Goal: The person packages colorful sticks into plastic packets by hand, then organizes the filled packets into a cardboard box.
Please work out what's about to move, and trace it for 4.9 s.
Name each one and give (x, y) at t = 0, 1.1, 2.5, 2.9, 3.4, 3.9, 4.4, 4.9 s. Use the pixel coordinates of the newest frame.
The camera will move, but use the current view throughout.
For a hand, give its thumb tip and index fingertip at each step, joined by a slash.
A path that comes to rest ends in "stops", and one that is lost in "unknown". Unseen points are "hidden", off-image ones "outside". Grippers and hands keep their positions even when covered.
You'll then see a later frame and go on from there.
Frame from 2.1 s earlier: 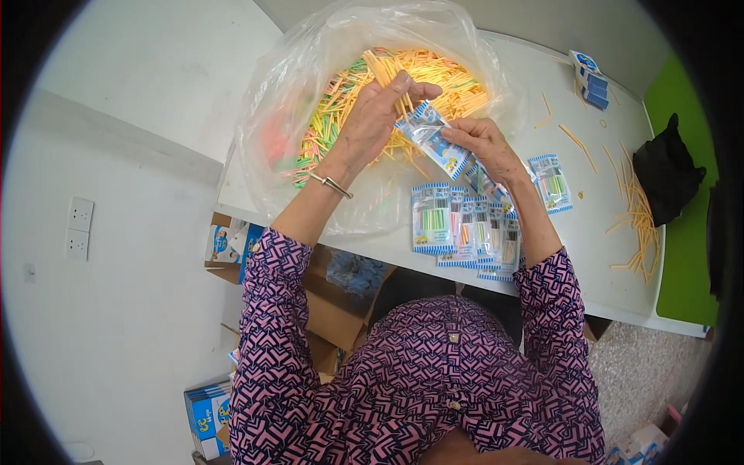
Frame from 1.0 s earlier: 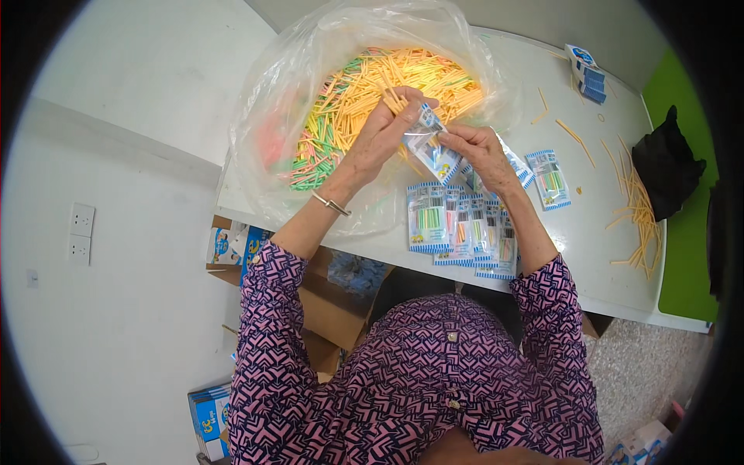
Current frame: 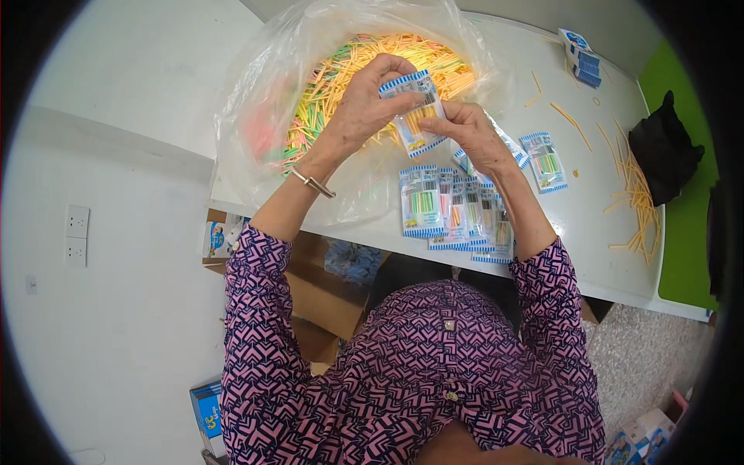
blue and clear plastic packet: (414, 113) (408, 197) stops
bunch of yellow-orange sticks: (418, 117) (407, 199) stops
blue and clear plastic packet: (502, 148) (484, 139) (481, 136) (462, 130) (458, 133) (451, 105) (439, 84) (437, 79)
bunch of yellow-orange sticks: hidden hidden hidden hidden hidden (348, 64) (402, 91) (406, 81)
left hand: (420, 100)/(413, 74) (443, 155)/(443, 129) (473, 114)/(473, 109) (444, 105)/(445, 101) (366, 99)/(358, 90) (355, 65)/(357, 73) (411, 75)/(414, 74) (419, 80)/(420, 78)
right hand: (424, 126)/(415, 123) (491, 144)/(508, 138) (490, 129)/(488, 128) (473, 129)/(478, 138) (470, 129)/(470, 137) (456, 113)/(454, 126) (432, 86)/(420, 82) (430, 82)/(423, 81)

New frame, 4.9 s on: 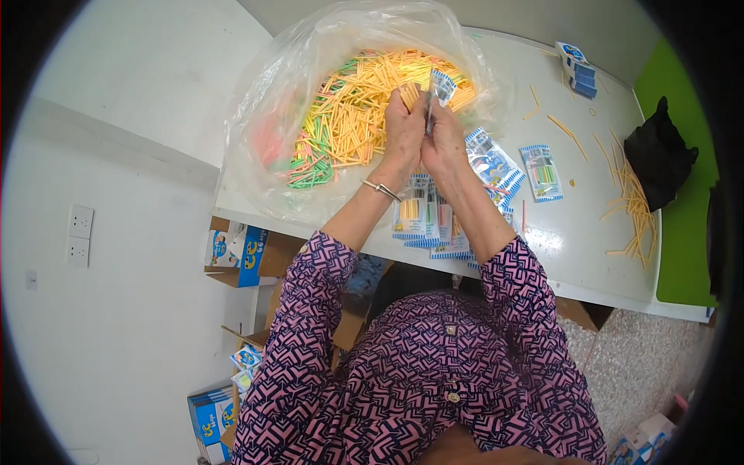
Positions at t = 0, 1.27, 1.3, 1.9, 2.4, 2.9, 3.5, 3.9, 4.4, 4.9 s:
blue and clear plastic packet: (439, 94) (447, 146) (447, 147) (456, 149) (467, 136) (456, 142) (454, 141) (453, 137) (447, 148) (411, 186)
bunch of yellow-orange sticks: (410, 95) (414, 100) (414, 100) (435, 128) (468, 140) (457, 144) (455, 144) (455, 139) (449, 156) (412, 193)
a few orange sticks: hidden (411, 159) (411, 159) (411, 159) (413, 129) (414, 89) (438, 106) (452, 132) (451, 156) (415, 193)
left hand: (423, 95)/(423, 93) (415, 72)/(435, 86) (414, 73)/(436, 86) (436, 108)/(442, 108) (410, 171)/(414, 166) (412, 79)/(404, 67) (429, 96)/(432, 81) (417, 86)/(415, 70) (446, 128)/(443, 102) (417, 172)/(421, 153)
right hand: (433, 97)/(426, 96) (456, 140)/(448, 147) (457, 140)/(449, 147) (461, 150)/(453, 151) (476, 135)/(466, 137) (468, 140)/(462, 148) (467, 139)/(457, 143) (465, 139)/(455, 139) (449, 154)/(442, 155) (492, 157)/(491, 151)

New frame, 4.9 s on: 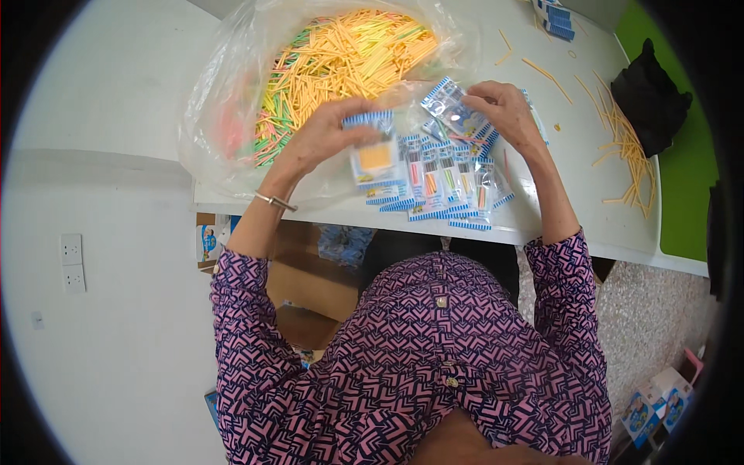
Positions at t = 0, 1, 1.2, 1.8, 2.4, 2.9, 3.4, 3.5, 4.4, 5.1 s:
blue and clear plastic packet: (373, 149) (361, 166) stops
bunch of yellow-orange sticks: (374, 156) hidden hidden (364, 170) stops
blue and clear plastic packet: (453, 109) (461, 109) (452, 109) (454, 90) (450, 95) (431, 93) (427, 100) (426, 101) (429, 117) (434, 135)
bunch of yellow sticks: hidden hidden hidden hidden hidden (346, 56) (347, 57) (348, 57) (380, 56) (380, 75)
left hand: (379, 133)/(381, 112) (444, 93)/(444, 92) (436, 98)/(439, 96) (383, 62)/(369, 49) (372, 61)/(366, 55) (349, 34)/(358, 45) (351, 40)/(352, 49) (352, 41)/(353, 50) (382, 29)/(399, 46) (383, 53)/(395, 64)
right hand: (462, 106)/(461, 101) (464, 103)/(471, 90) (459, 105)/(459, 108) (464, 89)/(479, 110) (458, 92)/(466, 111) (439, 90)/(441, 104) (438, 97)/(437, 109) (438, 98)/(435, 107) (436, 112)/(437, 127) (440, 131)/(438, 140)

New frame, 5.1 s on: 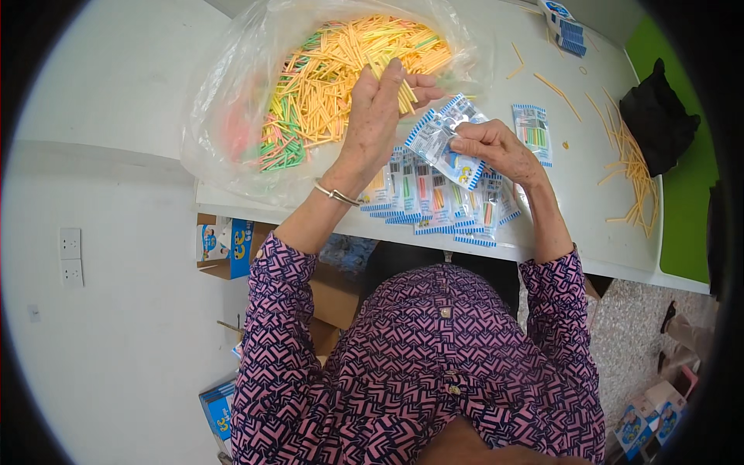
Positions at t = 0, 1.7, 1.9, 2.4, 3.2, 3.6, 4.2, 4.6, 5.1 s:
blue and clear plastic packet: (445, 149) (442, 165) (445, 160) (436, 161) (438, 158) (416, 113) (406, 106) (403, 106) (403, 100)
bunch of yellow sticks: (395, 86) (398, 115) (395, 117) (386, 130) (398, 126) (378, 71) (362, 69) (381, 82) (390, 83)
left hand: (400, 63)/(410, 75) (401, 96)/(420, 101) (401, 104)/(423, 104) (393, 120)/(407, 113) (412, 123)/(431, 121) (388, 61)/(413, 63) (371, 59)/(399, 64) (356, 58)/(390, 64) (339, 57)/(370, 56)
right hand: (452, 146)/(448, 154) (445, 156)/(448, 167) (448, 151)/(449, 163) (441, 153)/(449, 162) (440, 150)/(440, 161) (417, 107)/(410, 112) (409, 98)/(400, 102) (410, 98)/(400, 102) (414, 96)/(403, 92)

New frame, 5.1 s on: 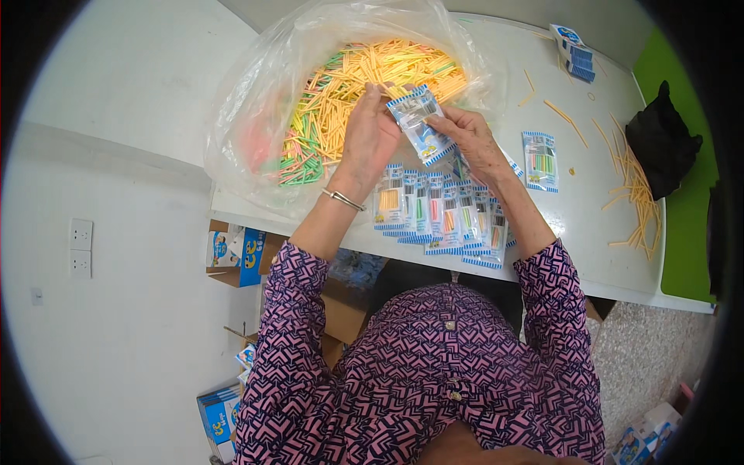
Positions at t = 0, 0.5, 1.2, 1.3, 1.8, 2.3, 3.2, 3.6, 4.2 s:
blue and clear plastic packet: (421, 124) (430, 133) (436, 138) (431, 138) (390, 169) (386, 194) (426, 210) (440, 215) (448, 216)
bunch of yellow sticks: (409, 108) (428, 133) (439, 144) (434, 146) (391, 174) (387, 196) (428, 212) (439, 217) (446, 220)
batch of filled blue-striped packets: (445, 216) (445, 216) (445, 216) (445, 216) (445, 216) (448, 213) (458, 221) (466, 227) (475, 218)
left hand: (363, 79)/(392, 81) (405, 87)/(419, 91) (427, 121)/(429, 116) (427, 131)/(427, 119) (392, 159)/(394, 147) (392, 217)/(386, 194) (435, 244)/(431, 221) (442, 251)/(441, 229) (470, 228)/(436, 173)
right hand: (432, 121)/(421, 117) (436, 126)/(425, 127) (443, 126)/(431, 122) (440, 132)/(427, 130) (476, 143)/(472, 138) (527, 220)/(531, 219) (482, 222)/(493, 210) (467, 233)/(488, 215) (492, 227)/(507, 198)

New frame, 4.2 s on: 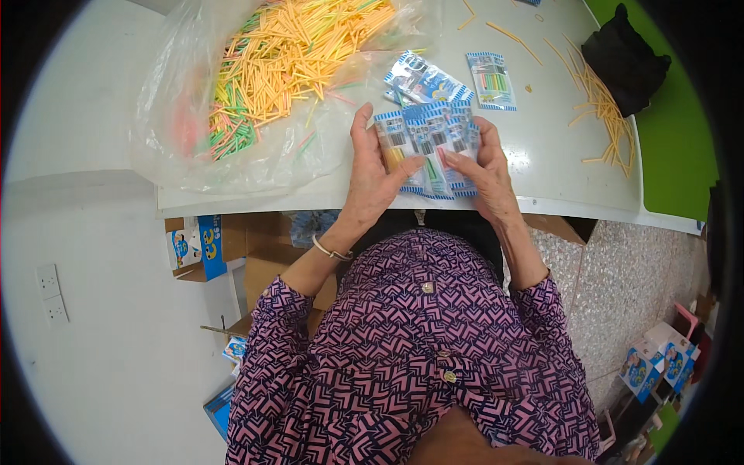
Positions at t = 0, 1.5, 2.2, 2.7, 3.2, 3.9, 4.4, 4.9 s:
batch of filled blue-striped packets: (428, 149) (435, 151) (431, 170) (244, 258) (266, 227) hidden hidden hidden
left hand: (423, 160)/(375, 108) (439, 203)/(422, 105) (416, 197)/(437, 153) (241, 270)/(242, 231) (266, 227)/(269, 206) (318, 219)/(320, 216) (339, 223)/(342, 217) (308, 260)/(312, 249)
right hand: (449, 154)/(461, 122) (433, 195)/(445, 125) (441, 195)/(433, 132) (422, 149)/(422, 122) (303, 212)/(271, 201) (334, 223)/(305, 207) (317, 223)/(293, 216) (360, 139)/(365, 120)

